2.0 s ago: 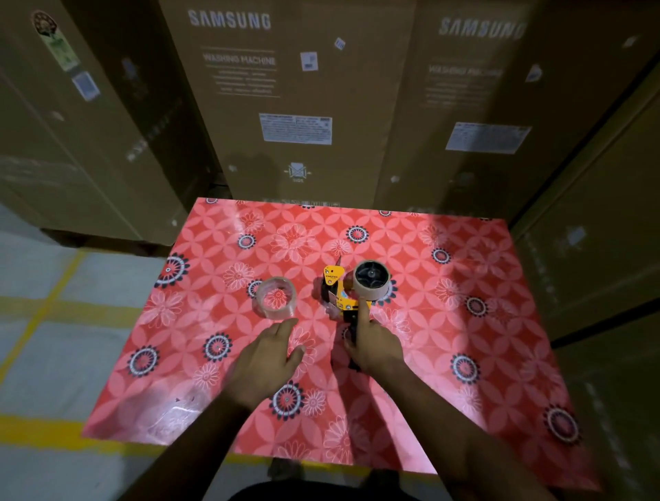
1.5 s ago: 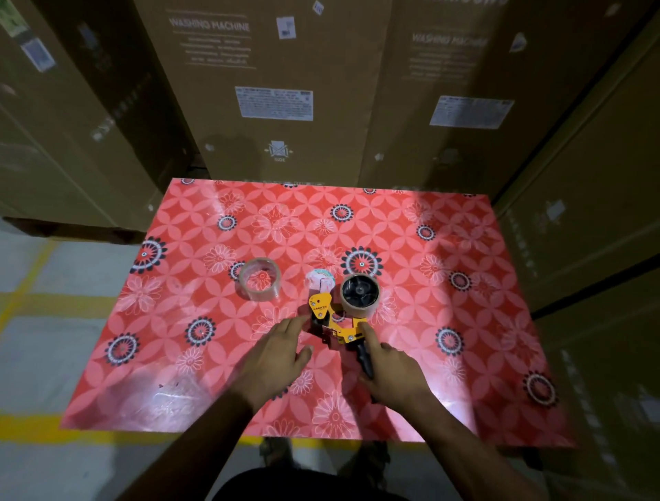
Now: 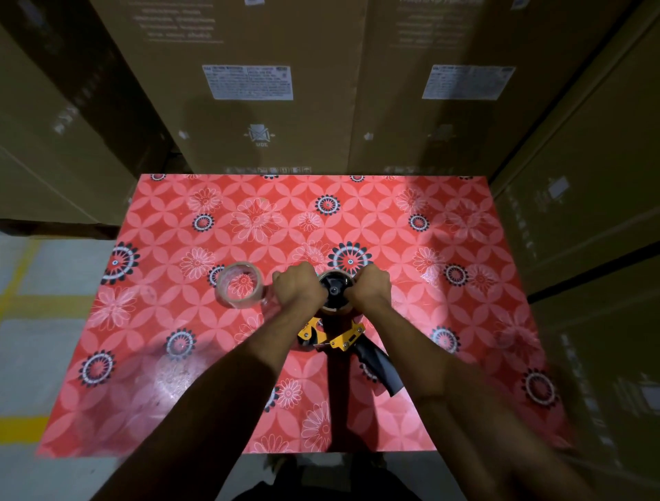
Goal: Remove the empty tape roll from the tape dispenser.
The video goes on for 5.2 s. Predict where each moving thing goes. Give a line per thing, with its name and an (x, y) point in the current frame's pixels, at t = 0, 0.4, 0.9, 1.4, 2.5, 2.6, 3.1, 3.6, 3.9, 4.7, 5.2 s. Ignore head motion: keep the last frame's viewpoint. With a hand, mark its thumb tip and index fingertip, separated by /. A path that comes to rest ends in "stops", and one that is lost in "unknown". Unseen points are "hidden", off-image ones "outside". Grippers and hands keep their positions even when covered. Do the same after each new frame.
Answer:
yellow and black tape dispenser: (341, 335) (342, 336) (341, 338) (340, 339) (341, 340) (340, 341) (341, 344) (343, 344) (342, 343) (341, 346) (340, 349)
left hand: (315, 290)/(308, 285) (314, 288)/(308, 284) (301, 269)/(309, 284) (303, 256)/(331, 292) (310, 261)/(326, 289) (312, 259)/(331, 290) (319, 262)/(333, 294) (314, 258)/(337, 302) (315, 260)/(331, 299) (320, 258)/(338, 310) (321, 260)/(332, 294)
right hand: (353, 294)/(355, 290) (358, 292)/(360, 284) (349, 308)/(358, 286) (319, 313)/(348, 276) (326, 315)/(338, 271) (327, 314)/(336, 268) (334, 319)/(341, 266) (335, 319)/(344, 271) (336, 318)/(344, 275) (330, 327)/(347, 275) (330, 325)/(349, 277)

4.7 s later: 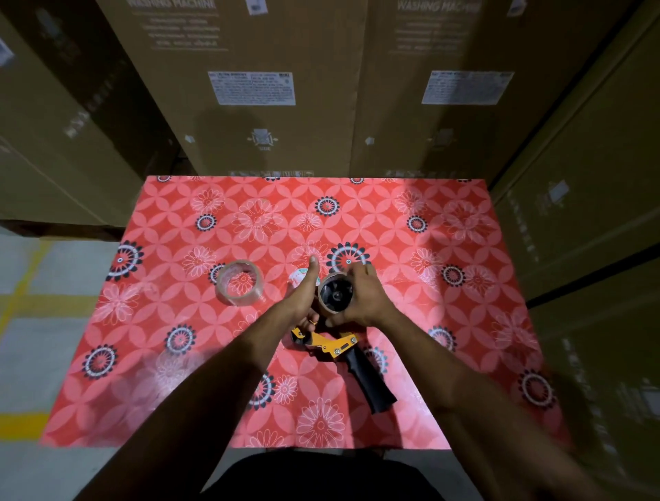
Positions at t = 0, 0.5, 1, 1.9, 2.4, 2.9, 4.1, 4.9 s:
left hand: (316, 255)/(334, 307) (317, 258)/(328, 292) (311, 257)/(329, 291) (317, 260)/(330, 290) (320, 257)/(322, 287) (322, 256)/(333, 295) (315, 255)/(328, 289) (313, 257)/(320, 289)
right hand: (325, 324)/(344, 273) (326, 322)/(346, 275) (327, 316)/(345, 275) (328, 320)/(345, 274) (344, 301)/(357, 286) (332, 317)/(335, 278) (327, 319)/(341, 268) (344, 315)/(336, 275)

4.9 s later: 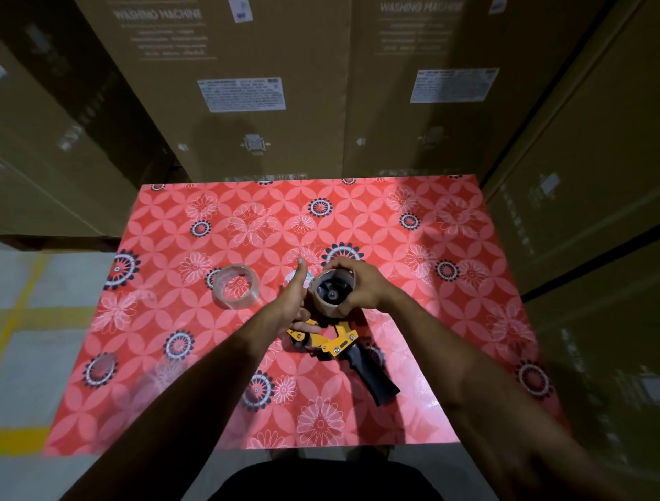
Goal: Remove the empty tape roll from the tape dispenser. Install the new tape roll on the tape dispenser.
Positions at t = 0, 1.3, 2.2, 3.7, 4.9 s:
yellow and black tape dispenser: (335, 339) (341, 337) (321, 328) stops
empty tape roll: (332, 290) (406, 265) (404, 273) stops
new clear tape roll: (235, 286) (235, 286) (235, 286) (286, 312) (302, 339)
left hand: (306, 258)/(315, 289) (313, 307)/(312, 304) (291, 339)/(289, 309) (282, 329)/(275, 301) (287, 338)/(285, 324)
right hand: (339, 313)/(329, 274) (390, 281)/(416, 251) (324, 334)/(324, 297) (286, 325)/(280, 299) (302, 330)/(296, 321)

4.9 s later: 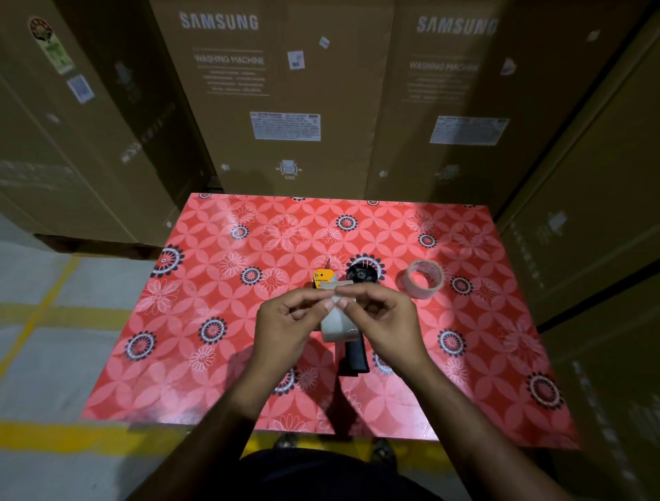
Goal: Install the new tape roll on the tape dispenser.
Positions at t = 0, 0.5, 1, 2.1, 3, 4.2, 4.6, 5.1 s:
new clear tape roll: (338, 313) (341, 313) (342, 306) (346, 316) (342, 302) (359, 291) (356, 279) (356, 265)
left hand: (330, 304)/(331, 290) (339, 311)/(336, 287) (339, 325)/(329, 284) (330, 311)/(327, 314) (290, 297)/(293, 301) (306, 292)/(295, 292) (360, 309)/(353, 264) (366, 284)/(348, 251)
right hand: (343, 298)/(338, 290) (344, 301)/(338, 292) (341, 328)/(340, 277) (347, 315)/(339, 310) (351, 319)/(350, 278) (372, 272)/(369, 267) (366, 278)/(366, 261) (358, 286)/(365, 248)

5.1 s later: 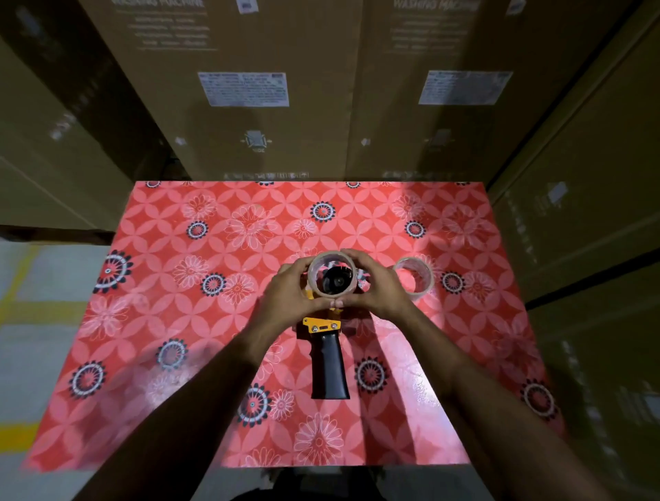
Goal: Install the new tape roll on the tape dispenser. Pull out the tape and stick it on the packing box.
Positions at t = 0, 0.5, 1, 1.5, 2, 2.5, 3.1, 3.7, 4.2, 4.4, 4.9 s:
left hand: (343, 302)/(322, 259) (342, 304)/(321, 268) (343, 300)/(322, 268) (344, 299)/(323, 269) (337, 302)/(321, 274) (342, 300)/(323, 266) (327, 280)/(324, 251) (329, 294)/(325, 258) (290, 325)/(280, 288) (273, 343)/(274, 310) (304, 339)/(296, 323)
right hand: (334, 304)/(342, 254) (343, 305)/(348, 260) (346, 302)/(350, 260) (345, 301)/(349, 261) (332, 300)/(340, 261) (336, 301)/(343, 262) (338, 276)/(345, 248) (334, 288)/(346, 255) (330, 325)/(340, 290) (322, 348)/(342, 317) (325, 350)/(343, 307)

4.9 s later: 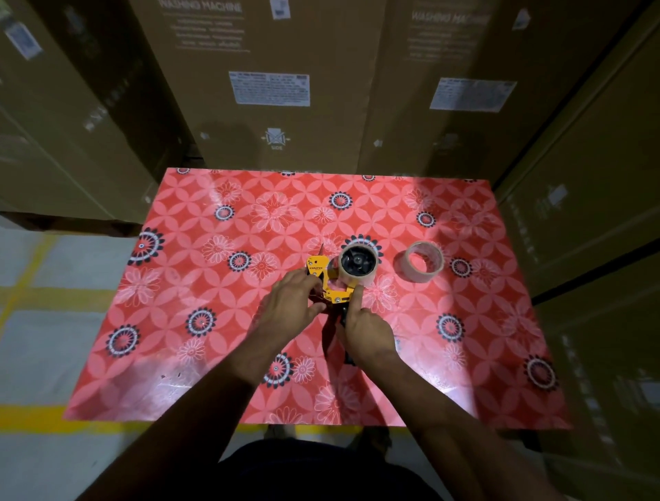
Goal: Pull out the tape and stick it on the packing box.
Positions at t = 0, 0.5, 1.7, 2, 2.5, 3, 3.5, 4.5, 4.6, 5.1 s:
yellow and black tape dispenser: (340, 294) (344, 294) (345, 296) (346, 296) (347, 298) (346, 297) (346, 297) (345, 297) (346, 298) (350, 284)
new clear tape roll: (357, 263) (360, 262) (357, 263) (357, 264) (355, 263) (356, 263) (350, 263) (352, 263) (353, 264) (352, 232)
left hand: (326, 308)/(319, 294) (336, 281)/(331, 282) (321, 298)/(314, 298) (290, 312)/(290, 310) (285, 314)/(284, 311) (281, 311)/(281, 312) (273, 319)/(274, 311) (240, 356)/(235, 346) (238, 359)/(233, 347) (267, 312)/(268, 319)
right hand: (344, 320)/(363, 281) (345, 320)/(368, 280) (365, 360)/(353, 316) (368, 327)/(348, 287) (364, 330)/(360, 297) (328, 330)/(350, 311) (339, 294)/(342, 281) (368, 284)/(329, 330) (360, 283)/(348, 326) (359, 274)/(369, 312)

